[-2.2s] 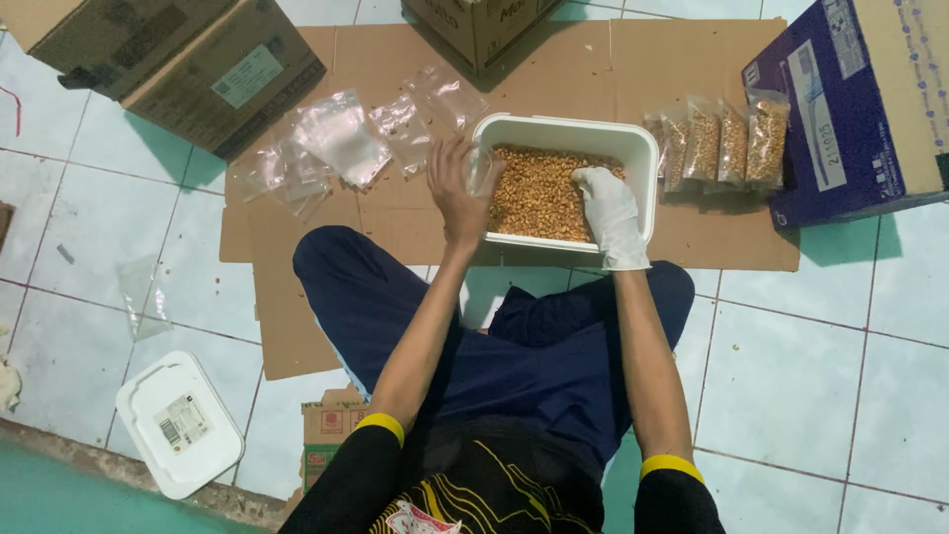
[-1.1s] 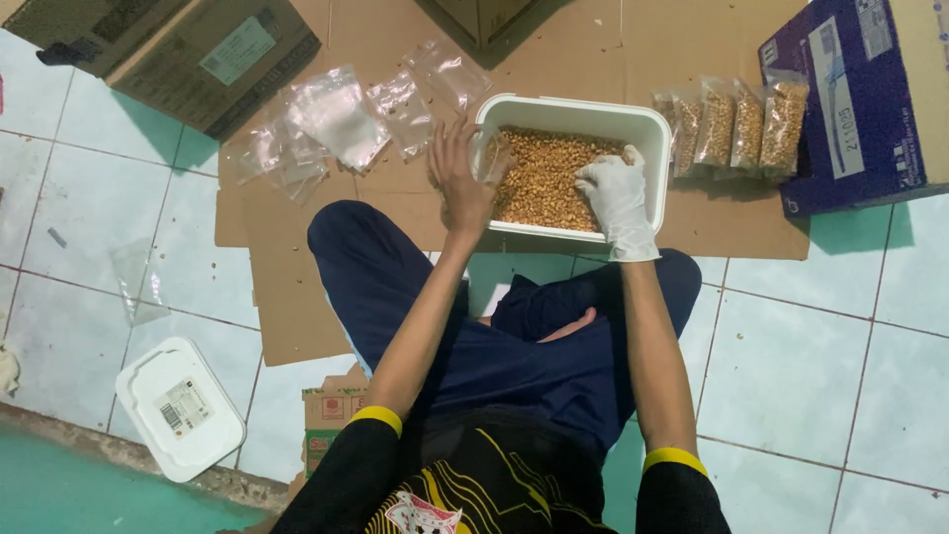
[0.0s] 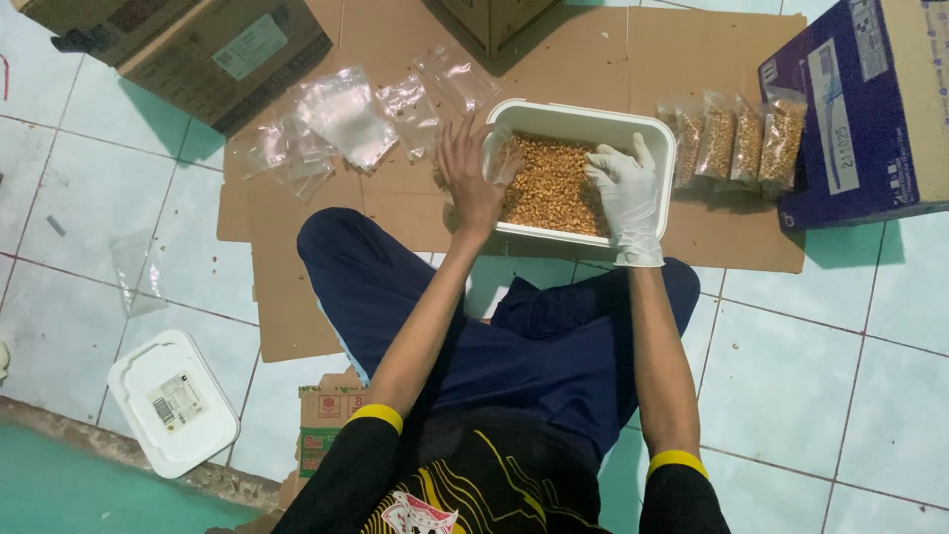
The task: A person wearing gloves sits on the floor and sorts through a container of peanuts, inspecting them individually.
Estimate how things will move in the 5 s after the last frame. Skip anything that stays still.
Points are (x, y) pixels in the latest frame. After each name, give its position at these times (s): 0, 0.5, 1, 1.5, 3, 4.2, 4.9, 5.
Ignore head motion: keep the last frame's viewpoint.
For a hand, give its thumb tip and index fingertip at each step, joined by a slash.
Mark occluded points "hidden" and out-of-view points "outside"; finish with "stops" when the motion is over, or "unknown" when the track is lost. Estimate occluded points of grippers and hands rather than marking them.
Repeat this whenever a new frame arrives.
left hand: (526, 163)/(495, 125) (524, 161)/(496, 130) (514, 162)/(495, 127) (514, 162)/(497, 128) (526, 162)/(497, 124) (523, 159)/(495, 122) (521, 145)/(483, 118) (520, 148)/(482, 118)
right hand: (586, 171)/(591, 161) (519, 148)/(518, 135) (515, 144)/(512, 129) (513, 147)/(510, 127) (549, 213)/(550, 181) (584, 198)/(590, 184) (591, 188)/(597, 185) (594, 186)/(600, 184)

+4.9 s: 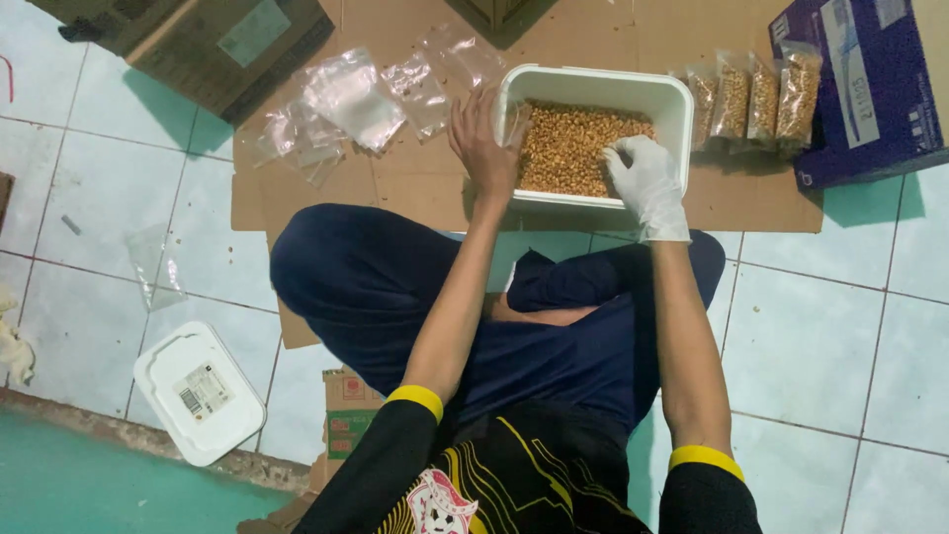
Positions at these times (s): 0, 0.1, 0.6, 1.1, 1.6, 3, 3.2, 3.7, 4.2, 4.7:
right hand: (610, 156)/(615, 152) (612, 153)/(617, 152) (609, 154)/(617, 155) (603, 154)/(615, 159) (605, 152)/(618, 157) (619, 153)/(608, 152) (622, 123)/(635, 104) (577, 170)/(583, 142) (579, 151)/(587, 135) (594, 136)/(596, 124)

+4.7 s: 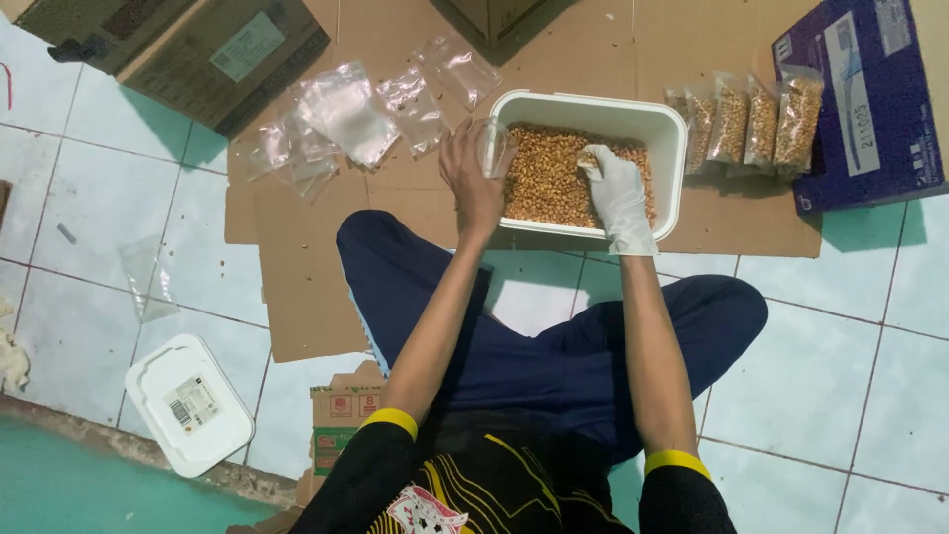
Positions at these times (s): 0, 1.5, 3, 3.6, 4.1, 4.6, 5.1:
small clear plastic bag: (494, 151) (495, 151) (497, 153) (496, 150) (498, 153) (496, 151) (448, 137)
left hand: (520, 153)/(487, 123) (519, 154)/(486, 121) (515, 157)/(489, 122) (512, 158)/(488, 121) (522, 156)/(490, 119) (524, 154)/(487, 121) (476, 124)/(445, 115)
right hand: (581, 166)/(583, 155) (569, 165)/(580, 163) (503, 144)/(509, 137) (496, 147)/(502, 136) (533, 127)/(523, 117) (593, 196)/(596, 169) (594, 180)/(595, 157)

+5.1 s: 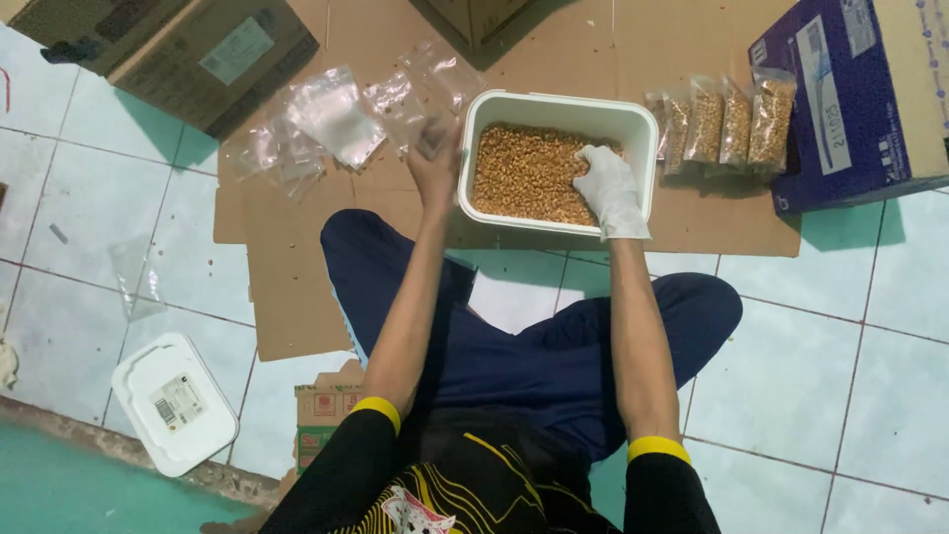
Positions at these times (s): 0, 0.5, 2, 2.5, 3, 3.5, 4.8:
small clear plastic bag: (432, 138) (467, 158) (478, 158) stops
left hand: (458, 125)/(430, 117) (493, 145)/(467, 129) (506, 154)/(476, 127) stops
right hand: (577, 181)/(579, 158) (579, 156)/(584, 146) (577, 158)/(579, 151) (572, 177)/(575, 168) (570, 172)/(575, 168) (575, 182)/(579, 167) (579, 161)/(584, 158)

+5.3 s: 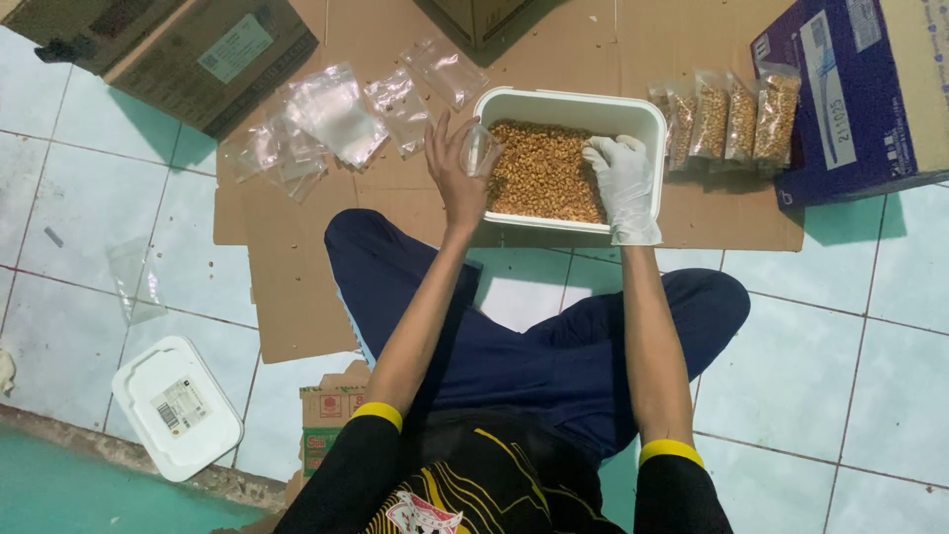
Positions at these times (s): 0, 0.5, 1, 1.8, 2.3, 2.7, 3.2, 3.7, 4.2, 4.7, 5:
right hand: (583, 152)/(587, 144) (578, 153)/(586, 145) (504, 138)/(513, 133) (485, 144)/(482, 124) (487, 144)/(478, 125) (496, 146)/(481, 116) (535, 203)/(533, 154) (581, 193)/(582, 163) (582, 174)/(582, 149) (577, 165)/(579, 151) (576, 164)/(578, 148)

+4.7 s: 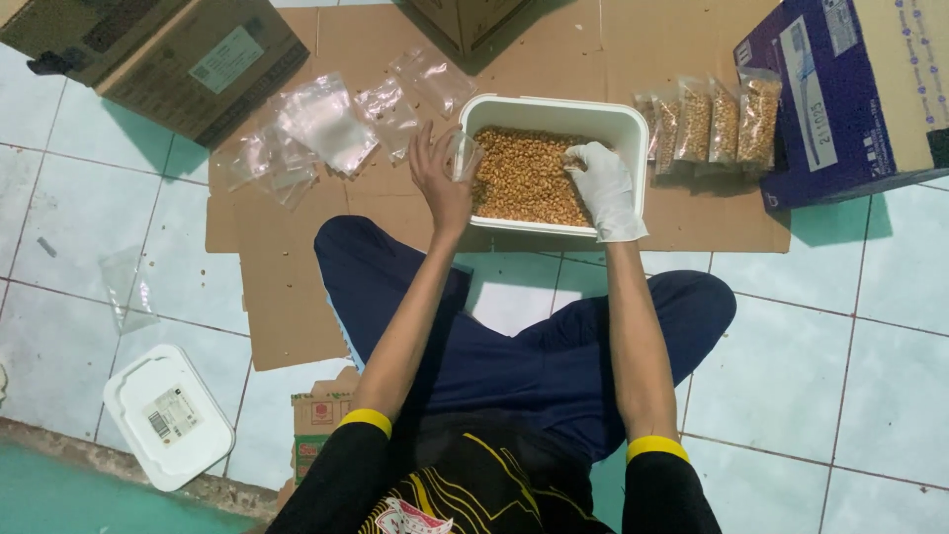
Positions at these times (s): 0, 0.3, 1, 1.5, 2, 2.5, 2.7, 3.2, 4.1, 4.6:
right hand: (565, 171)/(566, 157) (563, 169)/(565, 154) (558, 161)/(556, 155) (553, 181)/(555, 173) (556, 170)/(565, 166) (561, 175)/(571, 164) (561, 171)/(570, 164) (557, 168)/(570, 162) (468, 149)/(467, 134) (471, 154)/(463, 135)

